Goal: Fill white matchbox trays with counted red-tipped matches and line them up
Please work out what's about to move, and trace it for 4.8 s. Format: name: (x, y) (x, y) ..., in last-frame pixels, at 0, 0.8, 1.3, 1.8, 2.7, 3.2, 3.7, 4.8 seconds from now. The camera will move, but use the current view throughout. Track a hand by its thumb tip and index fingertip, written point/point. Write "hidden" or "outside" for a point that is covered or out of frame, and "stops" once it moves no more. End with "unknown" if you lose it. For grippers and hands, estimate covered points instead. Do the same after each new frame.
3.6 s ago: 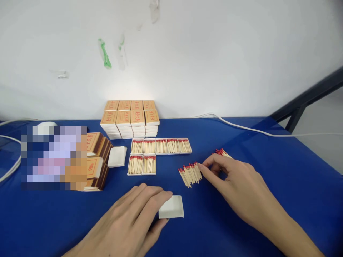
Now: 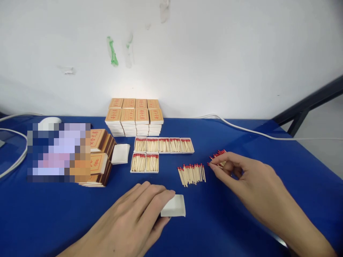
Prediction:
right hand: (209, 165)/(212, 168) (211, 160)/(213, 165) (204, 161)/(206, 170) (206, 165)/(210, 174) (213, 172)/(220, 179) (210, 158)/(212, 165) (218, 165)/(220, 171) (213, 158)/(215, 165)

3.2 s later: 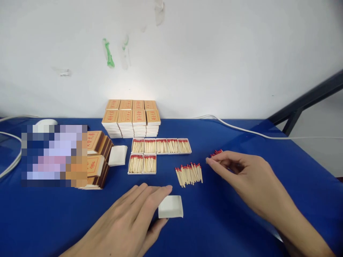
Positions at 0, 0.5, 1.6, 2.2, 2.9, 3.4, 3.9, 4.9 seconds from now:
right hand: (207, 158)/(210, 165) (215, 165)/(218, 171) (210, 158)/(213, 165) (205, 163)/(211, 172) (216, 161)/(222, 162) (217, 161)/(222, 168) (214, 159)/(218, 164) (202, 168)/(203, 177)

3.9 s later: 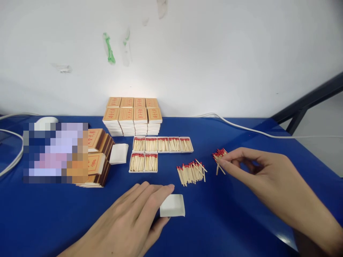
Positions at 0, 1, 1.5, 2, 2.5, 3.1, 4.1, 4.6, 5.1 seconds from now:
right hand: (217, 158)/(220, 162) (204, 167)/(205, 176) (209, 167)/(212, 174) (245, 143)/(244, 158) (183, 168)/(205, 174) (186, 168)/(199, 172) (185, 172)/(189, 172) (190, 171)/(187, 174) (192, 167)/(192, 170)

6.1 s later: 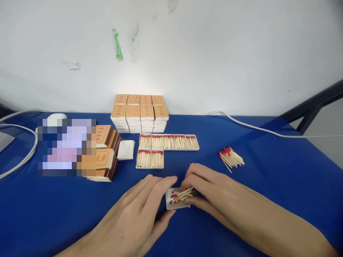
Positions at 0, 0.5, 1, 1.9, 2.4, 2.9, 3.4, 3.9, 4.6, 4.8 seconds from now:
bunch of red-tipped matches: (182, 196) (177, 196) (178, 197) (183, 202) (175, 194) (176, 194) (177, 194) (177, 197) stops
left hand: (170, 203)/(178, 182) (169, 205)/(174, 197) (166, 201)/(176, 202) (174, 214)/(189, 198) (165, 198)/(167, 181) (167, 190)/(174, 188) (170, 204)/(182, 184) (167, 203)/(172, 190) (171, 207)/(175, 202) (170, 203)/(173, 194)
right hand: (189, 196)/(186, 204) (178, 199)/(177, 198) (179, 198)/(179, 198) (185, 208)/(184, 203) (180, 209)/(178, 200) (178, 205)/(177, 200) (180, 207)/(180, 191) (179, 204)/(182, 197) (181, 201)/(189, 200) (180, 200)/(186, 198)

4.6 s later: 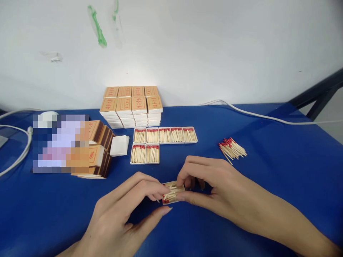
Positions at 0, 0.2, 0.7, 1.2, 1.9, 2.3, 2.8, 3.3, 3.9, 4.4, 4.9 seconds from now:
small bunch of red-tipped matches: hidden hidden hidden hidden (190, 168) (197, 164) (192, 167) (174, 193) (171, 193) hidden hidden
left hand: (165, 203)/(168, 199) (164, 200)/(167, 190) (167, 201)/(169, 185) (165, 199)/(169, 181) (163, 198)/(167, 176) (160, 195)/(165, 172) (160, 194)/(161, 167) (163, 194)/(162, 167) (166, 196)/(167, 195) (166, 196)/(169, 195) (165, 199)/(171, 197)
right hand: (176, 197)/(185, 196) (174, 196)/(180, 193) (176, 184)/(176, 188) (176, 190)/(178, 194) (187, 157)/(188, 163) (197, 155)/(201, 156) (191, 168)/(196, 173) (186, 192)/(181, 200) (179, 191)/(178, 197) (175, 193)/(178, 197) (179, 196)/(185, 200)

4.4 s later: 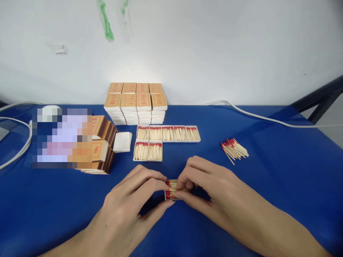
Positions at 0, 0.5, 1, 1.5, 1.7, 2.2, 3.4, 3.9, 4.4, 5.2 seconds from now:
white matchbox tray: (176, 190) (177, 193) (178, 194) (178, 189) (182, 173) (177, 162) (169, 152) stops
white matchbox tray: (123, 141) (123, 141) (123, 141) (123, 141) (123, 141) (123, 141) (123, 141) (122, 141) (122, 141) (166, 201)
bunch of red-tipped matches: (173, 189) (176, 192) (178, 194) (178, 189) (182, 172) (177, 162) (169, 152) stops
left hand: (169, 193)/(173, 192) (168, 196)/(175, 194) (169, 198)/(176, 195) (159, 192)/(174, 184) (155, 188)/(168, 174) (155, 186)/(166, 186) (131, 189)/(149, 175) (113, 159)/(128, 149) (109, 160)/(130, 154) (172, 215)/(172, 202)
right hand: (178, 190)/(181, 194) (182, 194)/(188, 198) (183, 187)/(189, 194) (186, 202)/(173, 177) (188, 184)/(178, 165) (181, 173)/(174, 152) (176, 162)/(174, 138) (175, 163)/(175, 137) (176, 161)/(174, 138) (200, 143)/(199, 129)

